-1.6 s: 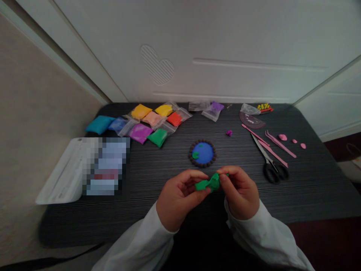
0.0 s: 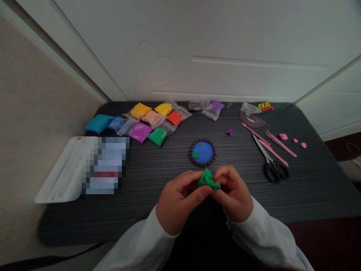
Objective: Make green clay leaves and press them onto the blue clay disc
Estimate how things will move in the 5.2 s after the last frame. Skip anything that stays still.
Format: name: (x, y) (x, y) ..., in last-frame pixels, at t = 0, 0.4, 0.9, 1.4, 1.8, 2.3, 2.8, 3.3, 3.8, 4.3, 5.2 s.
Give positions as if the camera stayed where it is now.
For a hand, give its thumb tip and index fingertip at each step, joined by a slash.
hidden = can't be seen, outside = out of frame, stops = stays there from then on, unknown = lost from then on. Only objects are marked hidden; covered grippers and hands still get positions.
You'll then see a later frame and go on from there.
green clay lump: (208, 180) (209, 186) (208, 182) (201, 179) (178, 180) (155, 172) (154, 169) stops
large pink clay piece: (284, 136) (284, 136) (284, 136) (284, 136) (284, 136) (281, 136) hidden hidden hidden hidden (250, 141)
left hand: (210, 190)/(212, 178) (206, 186)/(213, 183) (203, 186)/(210, 174) (196, 175)/(204, 166) (180, 160)/(183, 176) (159, 154)/(166, 161) (157, 155)/(163, 161) (158, 156)/(163, 162) (157, 155)/(163, 162) (158, 156)/(162, 163) (162, 154)/(165, 155)
right hand: (207, 190)/(215, 181) (208, 198)/(204, 176) (219, 177)/(215, 175) (207, 184)/(210, 182) (203, 199)/(196, 182) (281, 134)/(282, 131) (306, 135)/(306, 133) (293, 140)/(292, 136) (321, 143)/(315, 137) (304, 143)/(306, 143) (245, 141)/(251, 136)

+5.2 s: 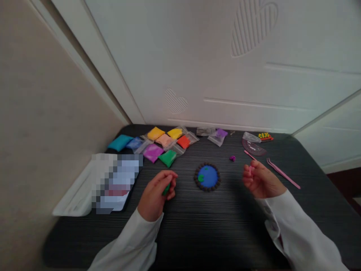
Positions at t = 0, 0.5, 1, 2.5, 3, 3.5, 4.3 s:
green clay lump: (166, 189) (171, 183) (175, 179) stops
large pink clay piece: (252, 170) (244, 166) (240, 167) (263, 150) (231, 176) (224, 169) (234, 169)
small clear zip bag: (251, 137) (251, 137) (251, 137) (233, 139) (209, 170) (212, 172) (204, 191)
left hand: (173, 176)/(175, 177) (183, 182)/(187, 165) (179, 180)/(177, 164) (229, 128)/(229, 126) (201, 157)/(203, 153) (209, 175)/(212, 157) (208, 180)/(212, 165)
right hand: (247, 169)/(253, 165) (245, 163)/(243, 160) (236, 167)/(234, 163) (267, 152)/(267, 149) (229, 182)/(229, 176) (227, 177)/(226, 168) (233, 174)/(237, 167)

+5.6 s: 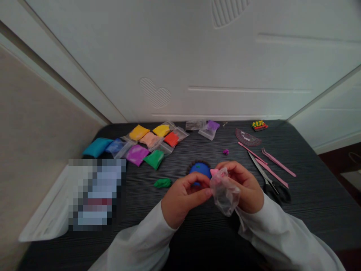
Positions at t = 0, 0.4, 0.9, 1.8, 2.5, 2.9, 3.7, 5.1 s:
large pink clay piece: (214, 172) (215, 191) (222, 211) (220, 195) (216, 191) (211, 184) (211, 185) (230, 133)
small clear zip bag: (225, 193) (223, 206) (217, 209) (215, 195) (213, 191) (210, 188) (208, 186) (231, 131)
left hand: (213, 192)/(212, 188) (206, 189)/(203, 192) (208, 186)/(205, 186) (206, 188)/(209, 183) (208, 190)/(207, 182) (203, 184)/(208, 186) (210, 189)/(211, 180) (168, 184)/(168, 176)
right hand: (222, 179)/(224, 174) (222, 193)/(223, 190) (228, 195)/(224, 204) (218, 184)/(211, 182) (219, 183)/(219, 176) (218, 183)/(215, 184) (214, 183)/(207, 182) (242, 143)/(236, 135)

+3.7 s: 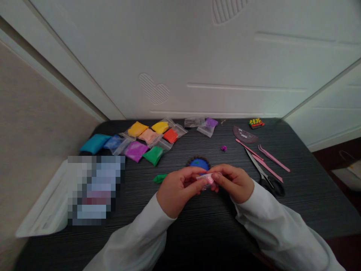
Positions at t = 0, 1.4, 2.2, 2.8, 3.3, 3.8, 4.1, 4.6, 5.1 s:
green clay lump: (160, 178) (165, 176) (199, 184) (204, 191) (201, 189) (198, 188) (195, 186) (197, 191) (199, 188)
large pink clay piece: (209, 180) (228, 130) stops
small clear zip bag: (206, 181) (229, 128) stops
left hand: (209, 182)/(210, 175) (167, 179)/(167, 171) (199, 186)/(201, 162) (202, 199)/(211, 180) (200, 202)/(205, 184) (199, 189)/(201, 194) (195, 186)/(202, 189) (197, 193)/(209, 193) (197, 183)/(207, 183)
right hand: (213, 177)/(206, 176) (239, 139)/(234, 132) (199, 198)/(198, 175) (203, 202)/(205, 190) (211, 192)/(203, 181) (209, 198)/(199, 181) (206, 195)/(199, 180) (203, 195)/(198, 187) (207, 189)/(205, 182)

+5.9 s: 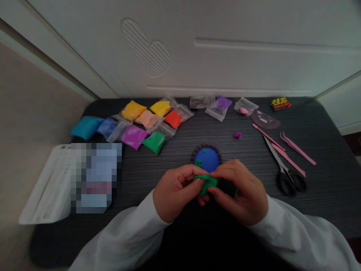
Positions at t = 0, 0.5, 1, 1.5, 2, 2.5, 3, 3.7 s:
green clay lump: (206, 184) (210, 175) (211, 182) (210, 182) (216, 178) (211, 174) (198, 177) (167, 166)
left hand: (208, 181)/(212, 180) (209, 186)/(215, 165) (210, 191)/(215, 172) (208, 187)/(212, 179) (209, 185)/(211, 175) (200, 174)/(201, 164) (208, 182)/(211, 172) (172, 166)/(171, 171)
right hand: (214, 191)/(211, 178) (220, 175)/(218, 165) (219, 181)/(217, 178) (215, 186)/(213, 179) (228, 170)/(223, 173) (223, 182)/(218, 173) (218, 183)/(210, 175) (227, 172)/(220, 165)

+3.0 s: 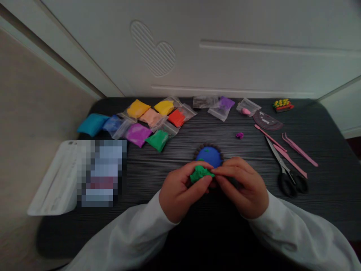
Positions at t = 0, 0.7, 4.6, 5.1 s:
green clay lump: (200, 174) (172, 162) hidden hidden
left hand: (210, 179)/(214, 170) (176, 163)/(175, 167) unknown
right hand: (220, 181)/(213, 172) (229, 170)/(222, 163) unknown

